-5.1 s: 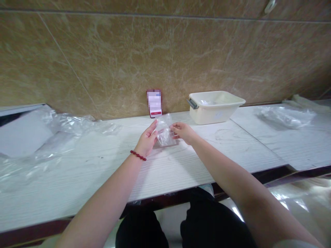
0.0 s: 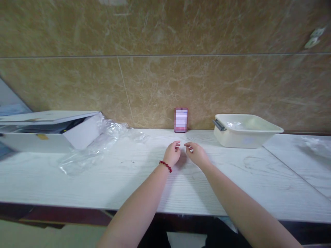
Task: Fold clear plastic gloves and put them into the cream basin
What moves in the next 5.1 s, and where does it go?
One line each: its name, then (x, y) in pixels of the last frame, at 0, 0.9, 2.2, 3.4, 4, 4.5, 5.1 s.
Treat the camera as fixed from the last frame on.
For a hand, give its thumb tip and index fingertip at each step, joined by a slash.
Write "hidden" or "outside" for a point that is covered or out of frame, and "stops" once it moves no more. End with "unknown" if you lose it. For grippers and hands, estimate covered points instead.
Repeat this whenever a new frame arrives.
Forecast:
clear plastic glove: (84, 158) (84, 158) (88, 152) (161, 144) (166, 152) (170, 159) (180, 158)
left hand: (178, 149)/(180, 142) (141, 138)/(141, 133) (109, 143)/(109, 142) (160, 130)/(161, 128) unknown
right hand: (188, 149)/(184, 146) (187, 149)/(184, 148) (186, 150)/(183, 149) (181, 155)/(177, 145) (179, 158)/(180, 141) (182, 148)/(180, 149) (190, 147)/(190, 149)

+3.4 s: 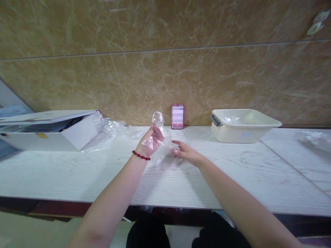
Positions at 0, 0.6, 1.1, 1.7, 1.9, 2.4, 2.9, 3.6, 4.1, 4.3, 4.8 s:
clear plastic glove: (158, 141) (164, 151) (169, 157) (180, 156) (176, 159) (170, 154) (173, 152) (177, 152) (183, 144) (186, 140) (181, 121)
right hand: (174, 151)/(172, 142) (173, 154)/(175, 138) (176, 145)/(175, 145) (186, 143)/(185, 145) (193, 138)/(193, 134) (164, 170)/(164, 146) (162, 163)/(171, 141) (185, 146)/(183, 144) (193, 139)/(189, 139) (197, 127)/(194, 127) (195, 106)/(194, 105)

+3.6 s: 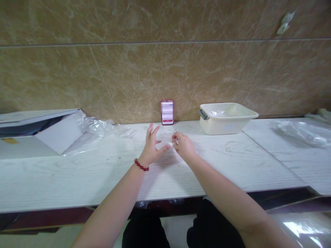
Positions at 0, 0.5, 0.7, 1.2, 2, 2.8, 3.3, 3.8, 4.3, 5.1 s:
clear plastic glove: (167, 146) (171, 137) (172, 132) (167, 115) (169, 110) (173, 148) (174, 150) (163, 141) (156, 144) (156, 150)
left hand: (169, 146)/(160, 126) (163, 136)/(165, 130) (160, 122)/(161, 121) (152, 104)/(151, 102) (153, 96)/(151, 96) (158, 155)/(157, 156) (157, 168)/(162, 164) (152, 136)/(149, 138) (146, 142)/(144, 139) (149, 144)/(149, 145)
right hand: (175, 141)/(173, 138) (182, 133)/(179, 133) (186, 121)/(183, 122) (183, 101)/(182, 100) (184, 96)/(186, 96) (189, 154)/(188, 154) (192, 169)/(189, 166) (175, 133)/(174, 133) (160, 155)/(162, 143) unknown

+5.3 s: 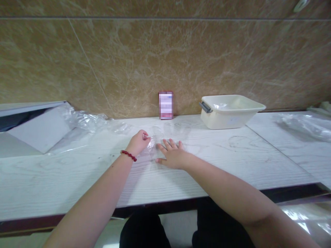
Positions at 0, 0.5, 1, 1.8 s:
clear plastic glove: (155, 147) (157, 144) (159, 137) (161, 145)
left hand: (149, 138)/(148, 136) (153, 137)/(147, 128) (158, 140)/(153, 129) (154, 141)/(155, 139)

